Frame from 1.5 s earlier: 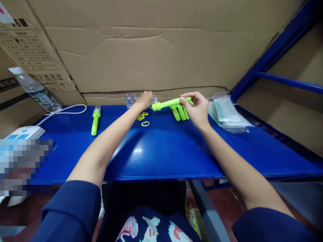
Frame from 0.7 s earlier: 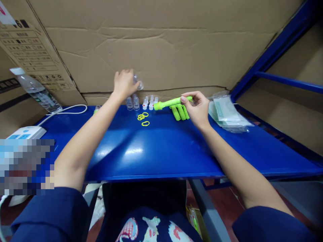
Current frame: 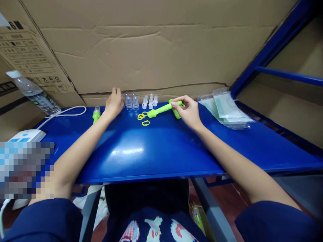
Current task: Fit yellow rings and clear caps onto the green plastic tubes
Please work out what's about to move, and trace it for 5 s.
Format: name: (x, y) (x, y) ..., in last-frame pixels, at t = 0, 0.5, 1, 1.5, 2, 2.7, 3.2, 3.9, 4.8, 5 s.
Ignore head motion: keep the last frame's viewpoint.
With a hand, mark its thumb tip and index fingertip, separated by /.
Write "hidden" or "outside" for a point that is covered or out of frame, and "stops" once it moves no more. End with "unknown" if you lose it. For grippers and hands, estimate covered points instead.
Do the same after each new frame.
green plastic tube: (165, 109) (158, 113) (156, 116) (157, 116) (156, 116) (165, 106) (163, 107) (154, 113) (154, 115) (154, 117)
clear plastic cap: (126, 95) (121, 102) stops
left hand: (123, 98)/(122, 93) (151, 120)/(148, 118) (149, 122)/(146, 122) (149, 121)/(148, 120) (144, 120)/(146, 120) (151, 104)/(157, 94) (151, 104)/(156, 98) (141, 114)/(144, 105) (140, 113)/(139, 114) (140, 115)/(140, 117)
right hand: (171, 102)/(173, 102) (166, 106)/(168, 106) (162, 109)/(163, 110) (164, 108)/(163, 109) (162, 109)/(164, 111) (166, 108)/(164, 107) (166, 108)/(164, 104) (157, 115)/(155, 116) (156, 117)/(154, 116) (155, 119)/(153, 120)

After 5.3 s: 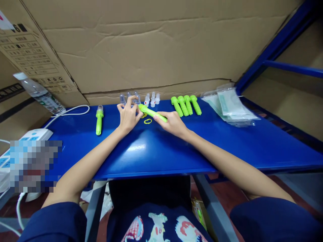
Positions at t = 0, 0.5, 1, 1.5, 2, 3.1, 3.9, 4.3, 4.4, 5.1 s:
green plastic tube: (152, 114) (154, 114) (157, 113) (156, 115) (158, 115) (149, 117) (164, 119) (176, 103) (174, 105) (169, 106)
yellow ring: hidden hidden hidden hidden hidden (134, 111) (138, 112) (145, 118) (146, 127) (146, 127)
left hand: (139, 111)/(139, 112) (138, 112)/(137, 114) (143, 114)/(142, 116) (149, 117)/(141, 110) (147, 119)/(148, 111) (138, 114)/(135, 116) (140, 113)/(139, 116) (142, 116)/(140, 119) (136, 113)/(136, 113) (105, 111)/(100, 107)
right hand: (154, 117)/(152, 117) (155, 118)/(154, 118) (162, 114)/(159, 117) (160, 114)/(167, 120) (163, 112)/(170, 118) (152, 125)/(149, 123) (170, 120)/(165, 116) (177, 104)/(179, 108) (175, 107)/(178, 105) (165, 112)/(166, 108)

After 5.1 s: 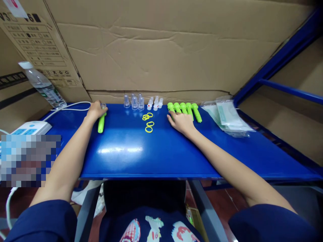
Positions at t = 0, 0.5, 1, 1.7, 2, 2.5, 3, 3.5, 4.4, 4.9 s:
green plastic tube: (101, 122) (153, 116) (161, 118) (158, 118) (171, 105) (177, 101) (177, 103) (176, 103) (171, 107) (163, 114)
clear plastic cap: (103, 106) (132, 101) (141, 120) (137, 123) (138, 117) (142, 109) hidden hidden hidden (128, 96)
small white plastic insert: hidden hidden hidden hidden (142, 115) (146, 109) (148, 108) stops
left hand: (108, 109)/(103, 105) (138, 101)/(131, 97) (147, 123)/(135, 126) (143, 117)/(134, 130) (140, 109)/(136, 125) (143, 110)/(138, 108) (151, 102)/(150, 95) (151, 103)/(148, 98) (128, 103)/(124, 93) (154, 121)/(148, 117)
right hand: (167, 116)/(169, 113) (162, 113)/(152, 127) (166, 117)/(162, 117) (168, 112)/(167, 118) (180, 106)/(180, 101) (185, 102)/(186, 99) (185, 103)/(183, 100) (184, 103)/(184, 100) (180, 106)/(180, 103) (172, 112)/(170, 110)

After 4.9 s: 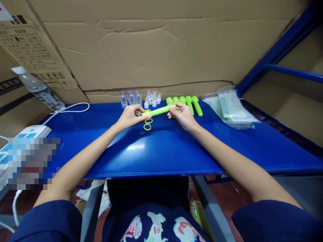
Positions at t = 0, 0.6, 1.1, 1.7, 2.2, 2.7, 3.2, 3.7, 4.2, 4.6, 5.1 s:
green plastic tube: (159, 111) (154, 115) (152, 115) (152, 111) (158, 106) (173, 104) (167, 107) stops
yellow ring: hidden hidden (140, 109) (136, 107) (137, 109) (136, 114) (143, 114) (144, 113) (147, 116) (145, 116) (140, 117)
left hand: (151, 118)/(145, 115) (143, 116)/(140, 113) (140, 112)/(138, 114) (135, 110)/(133, 111) (137, 111)/(134, 113) (137, 116)/(135, 119) (141, 117)/(142, 117) (142, 117)/(143, 117) (147, 114)/(147, 116) (144, 115)/(145, 114) (141, 119)/(142, 113)
right hand: (168, 107)/(167, 106) (158, 121)/(164, 117) (155, 124)/(159, 124) (157, 118)/(162, 115) (169, 107)/(171, 105) (171, 107)/(175, 106) (165, 115)/(166, 111) (152, 124)/(149, 122) (155, 119)/(154, 122) (152, 120)/(152, 121) (151, 120)/(151, 121)

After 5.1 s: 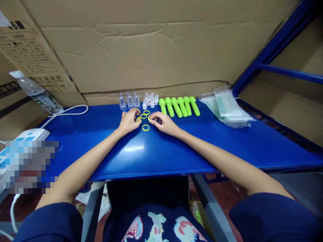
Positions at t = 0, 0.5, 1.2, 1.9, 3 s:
yellow ring: (150, 119) (145, 112) stops
yellow ring: (139, 118) (142, 123) (134, 120) (127, 116) (127, 116)
left hand: (139, 120)/(141, 115) (143, 125)/(144, 115) (137, 116)/(137, 113) (146, 123)/(148, 122) (143, 120)/(143, 122)
right hand: (150, 120)/(150, 122) (163, 112)/(161, 110) (165, 114)/(165, 111) (163, 113)/(163, 106) (165, 113)/(168, 114)

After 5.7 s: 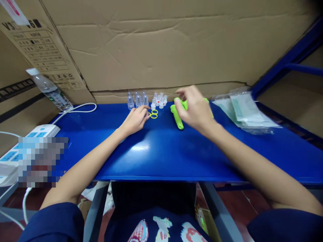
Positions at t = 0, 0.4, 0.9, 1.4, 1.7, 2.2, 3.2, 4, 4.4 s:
green plastic tube: (177, 118) (174, 115) (172, 110) (158, 118) (160, 119) (168, 127) stops
yellow ring: (149, 115) (149, 115) (153, 107) (146, 111) (148, 110) (156, 115) (158, 115) stops
left hand: (149, 116)/(148, 118) (149, 117)/(148, 118) (150, 105)/(150, 107) (146, 109)/(145, 111) (150, 112)/(146, 112) (159, 117)/(152, 115) (159, 117)/(158, 113) (158, 117)/(157, 113) (157, 118)/(157, 116)
right hand: (173, 104)/(173, 98) (171, 118)/(174, 110) (170, 116)/(172, 104) (162, 125)/(158, 116) (162, 124)/(158, 115) (159, 123)/(159, 108) (158, 123)/(158, 110) (159, 122)/(160, 113) (158, 124)/(161, 114)

